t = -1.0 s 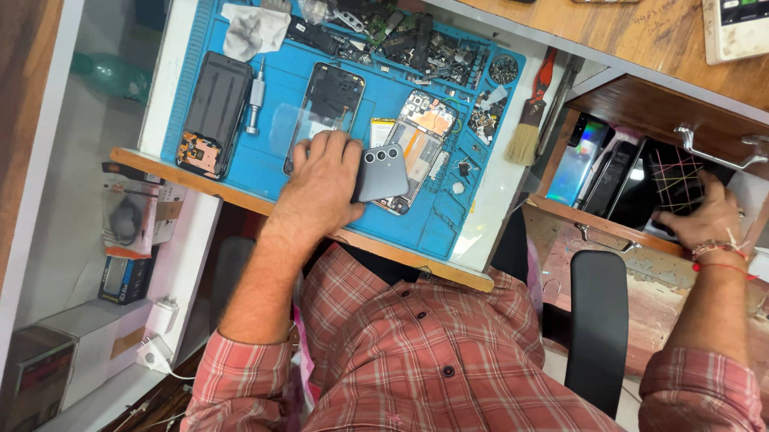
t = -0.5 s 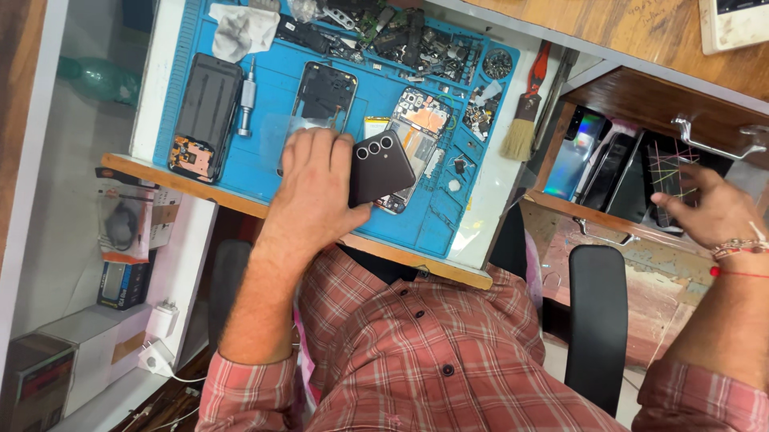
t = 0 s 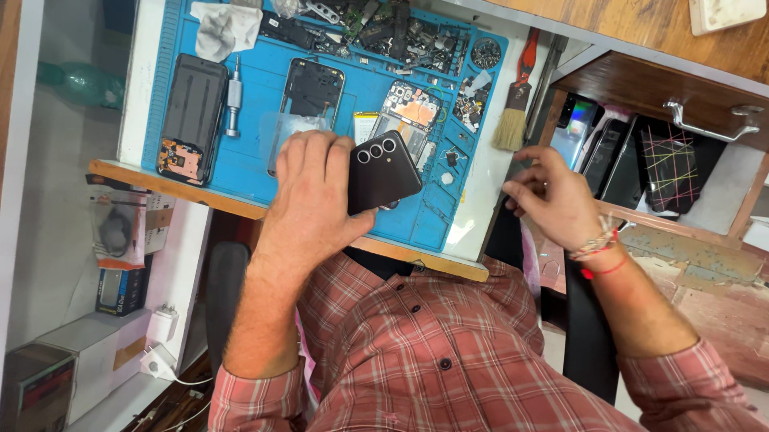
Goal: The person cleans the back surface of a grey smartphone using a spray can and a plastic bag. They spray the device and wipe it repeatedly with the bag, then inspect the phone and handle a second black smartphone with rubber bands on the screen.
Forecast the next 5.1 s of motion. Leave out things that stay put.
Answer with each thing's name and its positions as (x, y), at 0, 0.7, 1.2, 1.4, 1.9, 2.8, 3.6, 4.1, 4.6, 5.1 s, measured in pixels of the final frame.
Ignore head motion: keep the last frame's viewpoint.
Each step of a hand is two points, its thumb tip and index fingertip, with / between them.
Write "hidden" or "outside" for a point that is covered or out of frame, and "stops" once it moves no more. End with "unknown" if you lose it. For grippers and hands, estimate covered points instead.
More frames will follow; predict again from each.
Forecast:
dark grey triple-camera smartphone: (361, 179) (361, 186) (361, 183) (363, 186) (410, 189) (480, 144) (468, 152) (475, 146) (452, 157) (461, 146)
clear plastic bag: (294, 136) (295, 139) (296, 133) (298, 134) (340, 143) (380, 155) (375, 173) (389, 161) (395, 168) (405, 165)
paintbrush with red handle: (517, 98) (517, 98) (525, 73) (535, 50) (526, 54) stops
left hand: (371, 212)/(349, 139) (369, 220)/(348, 147) (369, 217)/(348, 144) (372, 217)/(350, 143) (421, 227)/(390, 146) (440, 227)/(444, 189) (445, 230)/(441, 209) (440, 231)/(422, 212) (433, 237)/(407, 223) (434, 223)/(432, 204)
right hand: (508, 187)/(516, 160) (491, 163)/(507, 143) (503, 138)/(510, 126) (513, 120)/(518, 99) (436, 228)/(445, 143) (488, 199)/(472, 126) (470, 204)/(460, 125) (469, 212)/(477, 122) (452, 226)/(463, 128) (454, 208)/(473, 123)

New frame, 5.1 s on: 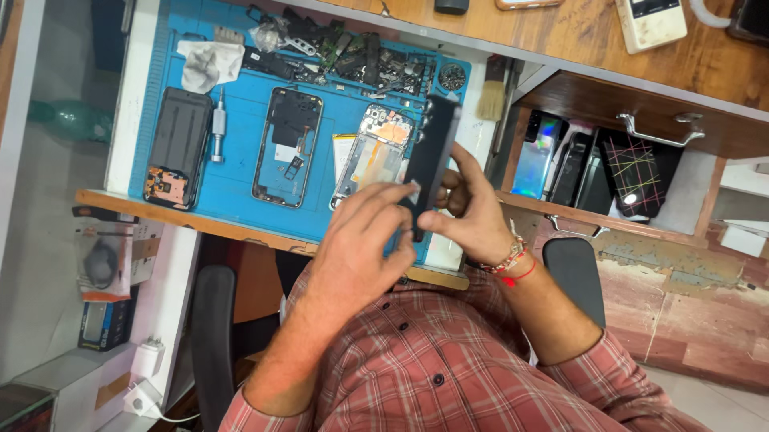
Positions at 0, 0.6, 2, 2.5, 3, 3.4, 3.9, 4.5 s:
dark grey triple-camera smartphone: (430, 163) (427, 166) (425, 162) (422, 166) (421, 170) stops
clear plastic bag: (379, 182) (379, 195) (369, 200) (369, 201) stops
left hand: (408, 235)/(405, 217) (410, 245)/(416, 213) (381, 236)/(383, 220) (381, 239)/(383, 221) (388, 238)/(384, 226) (386, 242)/(383, 229) stops
right hand: (427, 222)/(443, 142) (442, 196)/(430, 149) (464, 161)/(410, 163) (458, 169)/(412, 162) (458, 176)/(408, 167) (459, 176)/(407, 174) stops

